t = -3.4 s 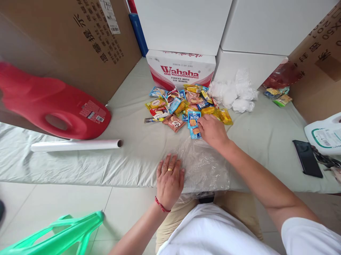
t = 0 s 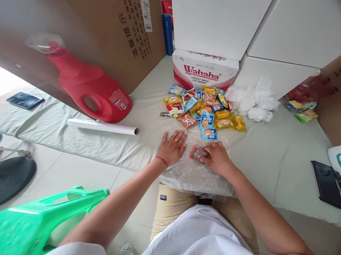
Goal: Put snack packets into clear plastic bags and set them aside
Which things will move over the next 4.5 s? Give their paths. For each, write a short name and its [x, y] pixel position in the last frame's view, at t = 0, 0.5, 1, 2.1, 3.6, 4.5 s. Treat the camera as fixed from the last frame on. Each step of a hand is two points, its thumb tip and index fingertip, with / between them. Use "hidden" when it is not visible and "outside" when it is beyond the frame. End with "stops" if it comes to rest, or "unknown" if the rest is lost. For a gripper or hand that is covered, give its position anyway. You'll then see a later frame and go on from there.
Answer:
clear plastic bag, large: [197, 171] [194, 172] [194, 172] [201, 168] [198, 168] [203, 168]
brown snack packet with red ends: [199, 154] [192, 156] [192, 155] [195, 152] stops
salmon pink snack packet: hidden hidden hidden hidden [208, 97] [206, 104]
right hand: [202, 158]/[203, 153] [194, 167]/[192, 158] [192, 167]/[187, 152] [203, 108]/[205, 105] [212, 159]/[210, 142] [207, 106]/[207, 104]

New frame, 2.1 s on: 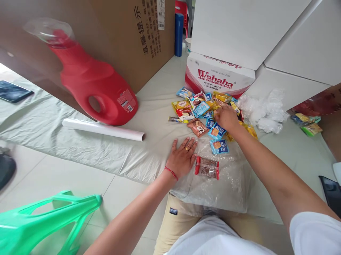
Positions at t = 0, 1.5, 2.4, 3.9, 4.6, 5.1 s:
clear plastic bag, large: [214, 181] [211, 181] [217, 181] [209, 185] [216, 183] [230, 182]
salmon pink snack packet: hidden [223, 105] [218, 112] [210, 164] [215, 166] [215, 166]
left hand: [196, 155]/[199, 143] [195, 154]/[198, 142] [198, 154]/[198, 142] [197, 153]/[198, 142] [178, 170]/[186, 161] [200, 166]/[197, 158]
right hand: [215, 116]/[216, 112] [225, 171]/[224, 153] [217, 113]/[217, 111] [205, 171]/[203, 157] [232, 211]/[234, 194] [268, 183]/[257, 180]

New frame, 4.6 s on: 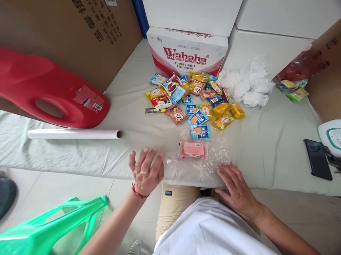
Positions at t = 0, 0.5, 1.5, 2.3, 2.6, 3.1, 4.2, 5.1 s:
clear plastic bag, large: [198, 166] [205, 162] [195, 164] [191, 171] [190, 170] [195, 166] [190, 152] [181, 149]
left hand: [159, 160]/[161, 151] [172, 153]/[169, 146] [153, 158]/[144, 146] [164, 148]/[168, 146] [147, 148]/[149, 145] [184, 159]/[194, 153] [182, 157]/[189, 155] [138, 150]/[141, 157]
right hand: [218, 188]/[217, 172] [243, 156]/[234, 156] [195, 184]/[190, 180] [194, 159]/[183, 157] [191, 160]/[182, 158] [196, 173]/[188, 170] [197, 141]/[195, 143] [198, 143]/[196, 146]

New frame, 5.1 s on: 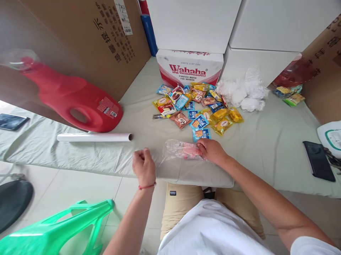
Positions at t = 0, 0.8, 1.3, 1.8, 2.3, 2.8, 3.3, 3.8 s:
clear plastic bag, large: [184, 150] [197, 152] [185, 152] [185, 152] [187, 152] [198, 151] [204, 154] [209, 151]
salmon pink snack packet: [191, 150] [195, 151] [190, 152] [190, 151] [188, 151] [197, 151] [201, 153] hidden
left hand: [147, 150]/[149, 157] [189, 154]/[193, 148] [176, 156]/[178, 167] [168, 147]/[160, 147] [175, 145]/[171, 149] [191, 150]/[191, 151] [197, 152]/[192, 152] [215, 167]/[221, 165]
right hand: [199, 145]/[197, 148] [216, 129]/[212, 129] [195, 152]/[187, 148] [195, 152]/[187, 148] [193, 150]/[188, 148] [205, 150]/[201, 140] [215, 155]/[216, 157] [221, 155]/[216, 153]

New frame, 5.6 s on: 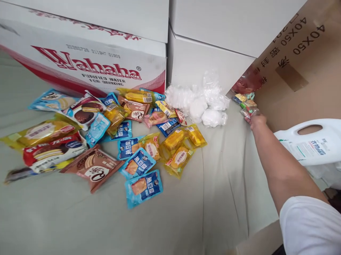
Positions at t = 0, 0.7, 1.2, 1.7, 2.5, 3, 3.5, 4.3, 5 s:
clear plastic bag, large: [251, 113] [249, 106] stops
clear round plastic container: hidden hidden outside outside [16, 136] [57, 67] [212, 179] [252, 78] [252, 78]
bunch of pink, white and orange snack packets: hidden hidden outside outside outside [156, 125] stops
right hand: [250, 117]/[254, 113] [255, 108]/[250, 111] [227, 119]/[226, 120] [226, 174]/[224, 168] [228, 174]/[223, 169] [228, 174]/[222, 169] [241, 253]/[227, 229] [260, 94]/[253, 100] [213, 116]/[212, 117]

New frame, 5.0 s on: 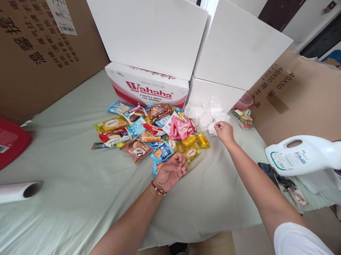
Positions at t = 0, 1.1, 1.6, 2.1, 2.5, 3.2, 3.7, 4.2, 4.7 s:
small folded clear plastic bag: [216, 113] [216, 111] [192, 160] [188, 163] [194, 167] [196, 171] [195, 170] [192, 165] [193, 163]
left hand: [183, 169]/[180, 162] [186, 166]/[184, 160] [183, 154]/[188, 157] [189, 160]/[186, 162] [188, 163]/[184, 166] [199, 177]/[194, 173] [196, 165]/[196, 168] [197, 167]/[194, 166] [197, 170]/[194, 168]
right hand: [216, 126]/[215, 127] [214, 120]/[214, 121] [198, 162]/[203, 166] [190, 172]/[191, 164] [207, 164]/[207, 165] [202, 157]/[205, 161] [198, 165]/[201, 163] [196, 167]/[196, 163] [197, 167]/[198, 163]

